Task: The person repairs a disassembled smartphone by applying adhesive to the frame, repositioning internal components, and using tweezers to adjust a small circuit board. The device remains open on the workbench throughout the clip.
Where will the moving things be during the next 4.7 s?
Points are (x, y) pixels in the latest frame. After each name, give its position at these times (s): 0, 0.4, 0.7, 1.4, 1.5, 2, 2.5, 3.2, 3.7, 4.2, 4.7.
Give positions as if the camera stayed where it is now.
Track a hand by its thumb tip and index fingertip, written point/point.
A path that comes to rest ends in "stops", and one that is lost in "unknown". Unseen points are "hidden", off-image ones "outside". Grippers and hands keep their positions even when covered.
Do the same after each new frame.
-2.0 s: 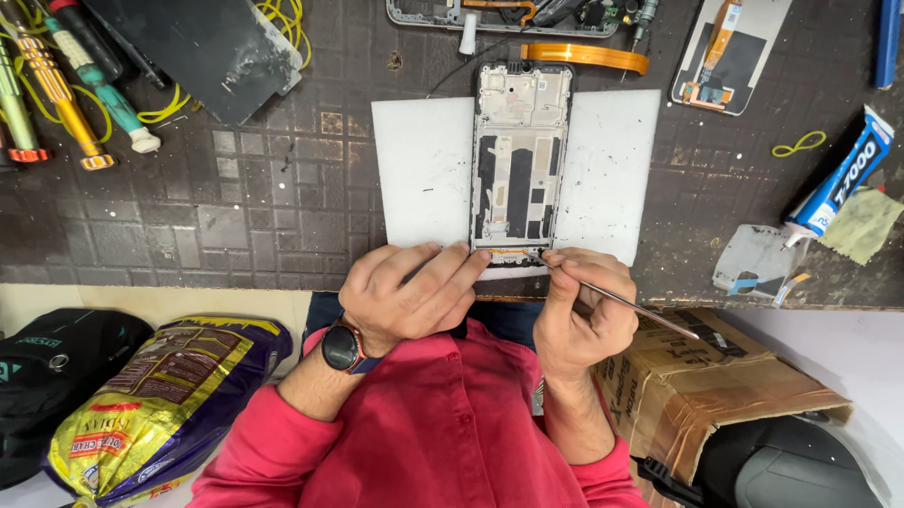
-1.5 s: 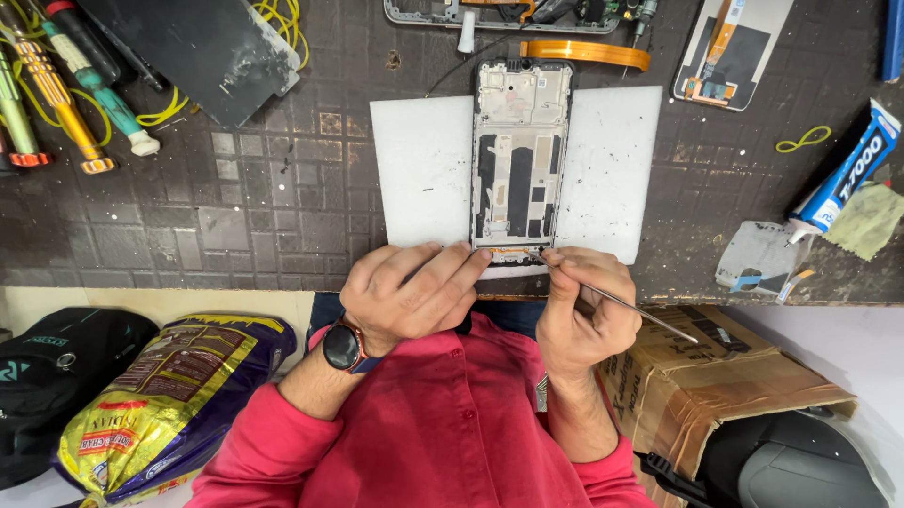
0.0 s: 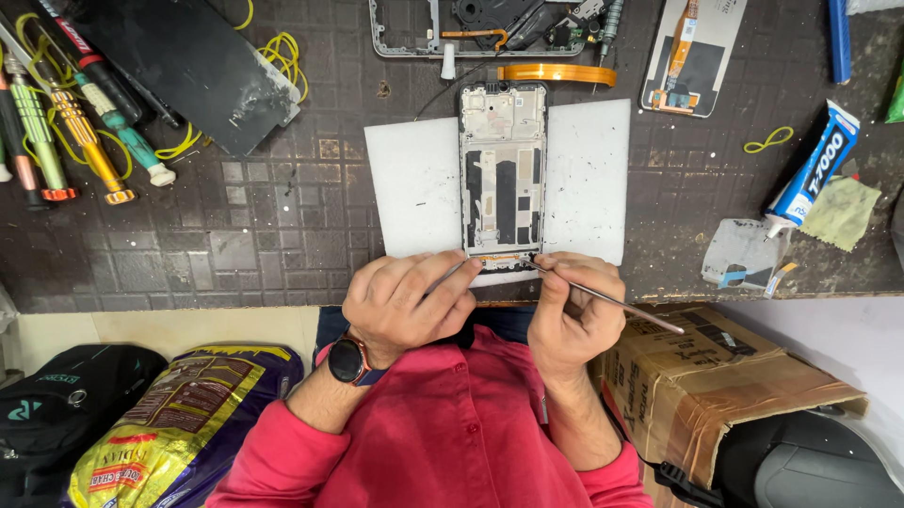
metal tweezers: (610, 298) (654, 290) (693, 212) (635, 19) (648, 22) (736, 50) (697, 208) (879, 239) (660, 307) (624, 289) (624, 286)
blue and white T-7000 glue tube: (815, 167) (815, 167) (815, 167) (815, 167) (815, 167) (815, 167) (815, 167) (858, 204) (666, 291) (628, 281) (628, 279)
right hand: (553, 270)/(568, 266) (654, 298)/(624, 279) (652, 190)/(664, 181) (604, 23)/(608, 9) (607, 19)/(618, 19) (706, 62)/(698, 51) (680, 206)/(672, 199) (865, 228)/(839, 226) (635, 292)/(629, 287) (602, 282)/(606, 268) (601, 278)/(605, 267)

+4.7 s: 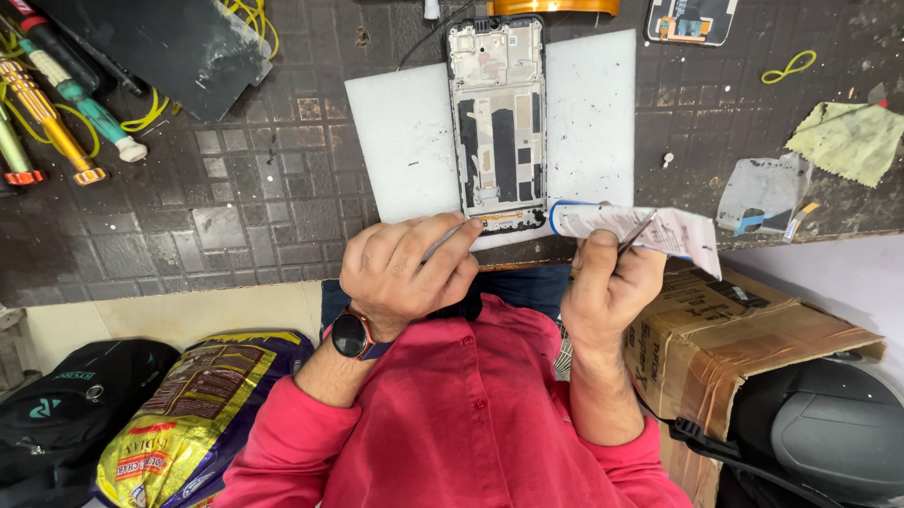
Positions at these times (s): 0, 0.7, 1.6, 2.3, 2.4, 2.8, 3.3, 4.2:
metal tweezers: (630, 238) (633, 237) (821, 197) (727, 149) (712, 155) (679, 194) (575, 225) (569, 232)
blue and white T-7000 glue tube: (634, 230) (637, 228) (787, 150) (819, 54) stops
right hand: (605, 232)/(609, 220) (608, 230)/(614, 218) (798, 173)/(779, 175) (683, 161)/(703, 167) (673, 157)/(685, 163) (654, 210)/(655, 213) (563, 228)/(575, 220) (549, 227)/(559, 219)

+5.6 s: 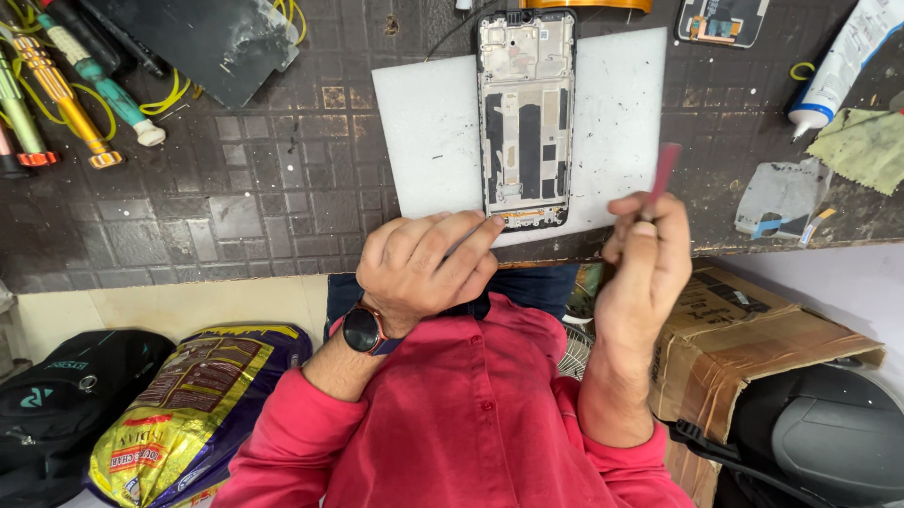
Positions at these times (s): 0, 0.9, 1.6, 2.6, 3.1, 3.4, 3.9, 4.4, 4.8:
metal tweezers: (654, 198) (665, 231) (664, 230) (669, 228) (708, 232) (709, 203) outside outside (783, 18)
orange flex ribbon cable: (586, 3) (586, 3) (586, 3) (586, 3) (586, 3) (586, 3) (586, 3) (703, 57) outside
left hand: (481, 235)/(495, 216) (482, 235)/(498, 216) (483, 234)/(498, 215) (479, 231)/(487, 213) (474, 230)/(485, 214) (474, 231)/(483, 217) (474, 229)/(479, 219) (472, 228)/(478, 219) (527, 244)/(473, 206)
right hand: (641, 218)/(628, 209) (625, 227)/(629, 220) (619, 220)/(623, 211) (620, 219)/(626, 210) (680, 224)/(673, 228) (673, 212)/(675, 190) (643, 49)/outside (687, 22)/(679, 26) (741, 40)/(736, 48)

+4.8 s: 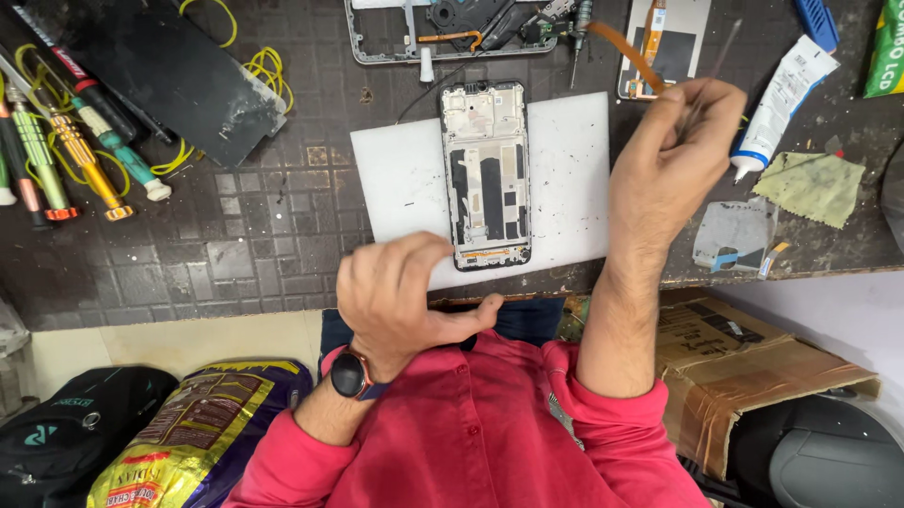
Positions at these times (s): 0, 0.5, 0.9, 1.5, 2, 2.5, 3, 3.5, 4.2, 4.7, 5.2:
smartphone mid-frame: (486, 176) (486, 176) (494, 175) (532, 192) (518, 194) (510, 192) (521, 173) stops
metal tweezers: (709, 78) (676, 80) (648, 77) (710, 97) (787, 98) (689, 84) (617, 56) (583, 44) (636, 60) (612, 61) (589, 62)
orange flex ribbon cable: (630, 54) (609, 64) (593, 64) (627, 70) (706, 69) (676, 49) (690, 70) stops
small dark green circuit board: hidden hidden hidden hidden hidden hidden hidden hidden (614, 38) (579, 65) (545, 95)
white foam pad: (483, 192) (483, 192) (483, 192) (494, 186) (498, 186) (484, 212) (493, 197) stops
left hand: (495, 281)/(443, 248) (543, 262)/(448, 178) (529, 259)/(453, 161) (479, 268)/(498, 160) (466, 256)/(460, 143) (458, 253)/(460, 196) (458, 245)/(477, 203) (461, 244)/(472, 193) (463, 238)/(466, 190) (481, 233)/(473, 186) (528, 122)/(528, 90)
right hand: (675, 96)/(674, 102) (667, 92)/(689, 83) (647, 93)/(669, 73) (698, 88)/(704, 76) (760, 101)/(764, 86) (658, 92)/(660, 93) (589, 72)/(604, 41) (564, 52)/(581, 32) (603, 46)/(633, 47) (584, 69)/(604, 45) (559, 84)/(591, 50)

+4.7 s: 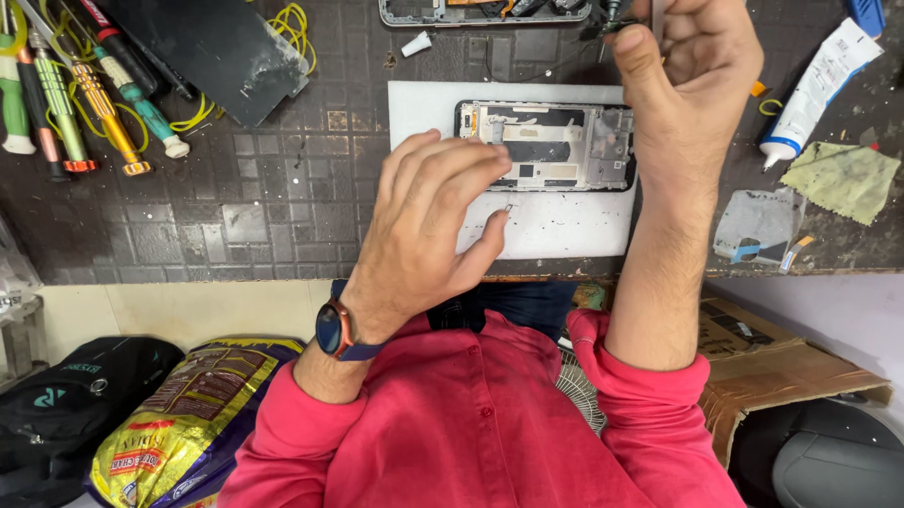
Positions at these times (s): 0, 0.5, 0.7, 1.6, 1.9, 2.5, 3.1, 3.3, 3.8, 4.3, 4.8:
metal tweezers: (658, 25) (633, 25) (623, 31) (588, 42) (588, 42) (616, 42) (715, 35) (688, 20) (681, 24) (691, 35) (539, 230)
small dark green circuit board: (621, 28) (584, 58) (573, 53) (556, 56) (568, 63) (564, 69) (533, 32) (531, 27) (501, 96) (473, 200) (514, 235)
left hand: (504, 205)/(502, 152) (564, 86)/(568, 50) (548, 79)/(549, 47) (535, 73)/(520, 47) (536, 77)/(540, 67) (544, 83)/(530, 70) (517, 59)/(487, 36) (512, 56)/(485, 20) (470, 117)/(478, 47) (451, 210)/(461, 186) (498, 243)/(500, 225)
right hand: (628, 32)/(649, 8) (598, 49)/(636, 13) (578, 56)/(619, 15) (548, 71)/(588, 19) (557, 77)/(591, 18) (600, 84)/(613, 28) outside outside outside/(673, 2) (664, 17)/(661, 30) (520, 227)/(534, 210)

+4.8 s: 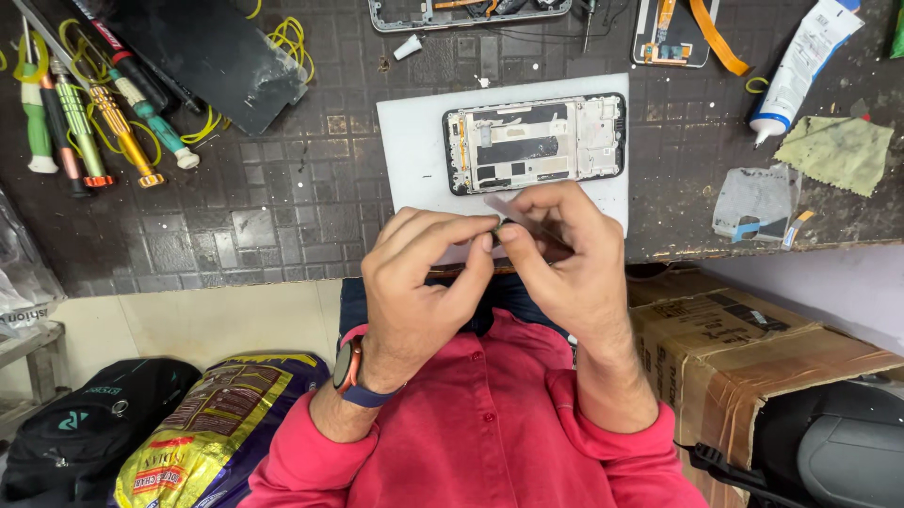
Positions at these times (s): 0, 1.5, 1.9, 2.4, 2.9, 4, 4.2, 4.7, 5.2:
smartphone mid-frame: (534, 144) (534, 144) (534, 144) (534, 144) (534, 144) (541, 133) (538, 132) (533, 136) (479, 148)
metal tweezers: (525, 224) (562, 209) (573, 208) (573, 207) (545, 253) (730, 131) (738, 140) (709, 126) (709, 124)
small dark green circuit board: (500, 230) (513, 226) (477, 216) (444, 178) (508, 271) (716, 124) (716, 126) (697, 136) (692, 120)
white foam pad: (504, 172) (504, 172) (504, 172) (504, 172) (504, 172) (517, 156) stops
left hand: (483, 238)/(483, 219) (512, 251)/(512, 199) (461, 222)/(448, 175) (425, 179)/(430, 161) (490, 256)/(502, 247) (517, 190)/(516, 94) (520, 188)/(505, 104) (532, 124)/(505, 93) (480, 161)/(477, 148)
right hand: (507, 223)/(519, 206) (516, 231)/(524, 202) (536, 214)/(532, 207) (538, 211)/(534, 207) (508, 271)/(506, 245) (711, 130)/(753, 105) (711, 133)/(742, 112) (690, 126)/(703, 123) (693, 130)/(703, 100)

